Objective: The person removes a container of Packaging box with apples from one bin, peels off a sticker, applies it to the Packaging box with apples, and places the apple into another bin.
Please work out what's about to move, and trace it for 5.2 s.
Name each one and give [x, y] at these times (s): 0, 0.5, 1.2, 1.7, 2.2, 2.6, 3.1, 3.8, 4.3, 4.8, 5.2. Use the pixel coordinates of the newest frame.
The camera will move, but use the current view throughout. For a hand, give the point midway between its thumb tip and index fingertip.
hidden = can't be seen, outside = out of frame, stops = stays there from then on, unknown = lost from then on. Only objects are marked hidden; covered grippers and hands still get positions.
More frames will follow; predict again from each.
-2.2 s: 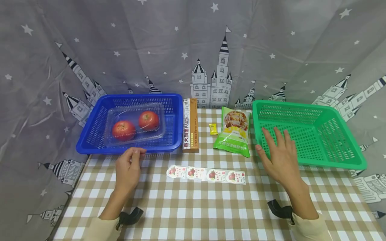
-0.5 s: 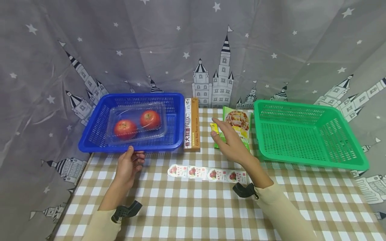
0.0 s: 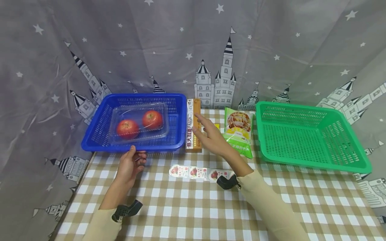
clear plastic box with two apples: [139, 123] [139, 123] [139, 123] [139, 123] [139, 123] [137, 123] [137, 123] [137, 118] [144, 115] [168, 136] [186, 165]
right hand: [186, 120] [169, 114] [153, 111] [154, 114] [153, 118] [151, 118] [152, 118] [154, 113] [168, 112] [199, 133] [220, 164]

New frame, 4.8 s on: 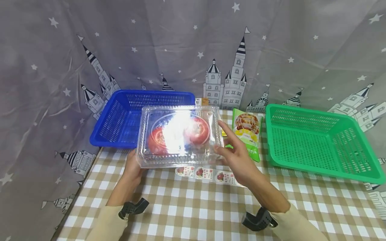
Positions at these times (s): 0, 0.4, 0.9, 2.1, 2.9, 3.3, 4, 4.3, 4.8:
clear plastic box with two apples: [180, 136] [197, 166] [209, 194] [216, 205] stops
strip of fruit stickers: [213, 175] [213, 175] [213, 175] [213, 175] [219, 173] [218, 173] [207, 167] [202, 161] [199, 162]
single fruit label sticker: [185, 171] [185, 171] [185, 171] [185, 171] [185, 171] [191, 165] [197, 162] [199, 159] [198, 160]
left hand: [141, 146] [140, 147] [140, 147] [169, 163] [174, 167] [178, 163] [182, 159] [185, 160] [186, 161]
right hand: [210, 134] [229, 167] [239, 199] [244, 209] [243, 209] [248, 192] [198, 156] [191, 158] [189, 159]

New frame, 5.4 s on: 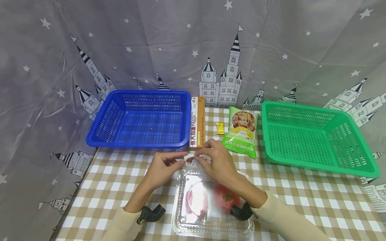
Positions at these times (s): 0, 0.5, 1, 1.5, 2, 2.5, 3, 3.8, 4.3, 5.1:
strip of fruit stickers: [193, 161] [203, 164] [212, 163] stops
single fruit label sticker: [192, 158] [202, 161] [211, 164] [221, 168] [230, 182] [227, 197] [225, 196] stops
left hand: [179, 158] [174, 155] [173, 157] [169, 167] [171, 189] [174, 193] stops
right hand: [189, 157] [197, 158] [210, 163] [219, 169] [227, 182] [225, 191] [223, 192] [222, 195] [220, 195] [214, 197]

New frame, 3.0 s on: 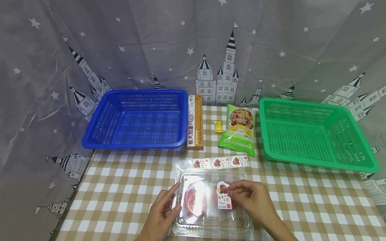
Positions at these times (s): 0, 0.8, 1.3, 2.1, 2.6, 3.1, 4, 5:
clear plastic box with two apples: [211, 202] [211, 202] [211, 202] [211, 202] [211, 202] [211, 202] [212, 202] [216, 185]
single fruit label sticker: [224, 195] [222, 197] [221, 197] [222, 197] [222, 196] [222, 196] [221, 196] [225, 178]
left hand: [173, 193] [173, 193] [173, 193] [174, 193] [175, 196] [175, 197] [176, 195] [175, 179]
right hand: [221, 192] [221, 195] [218, 194] [212, 196] [212, 197] [251, 171] [298, 161] [299, 160]

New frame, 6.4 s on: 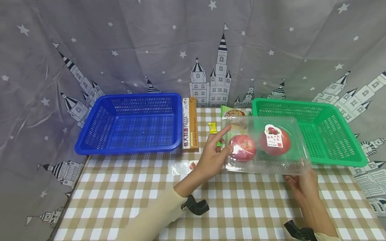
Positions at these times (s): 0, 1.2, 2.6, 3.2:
clear plastic box with two apples: [263, 144] [294, 129] [290, 132] [294, 134]
single fruit label sticker: [274, 137] [305, 122] [302, 129] [304, 131]
left hand: [223, 136] [258, 118] [270, 121] [275, 123]

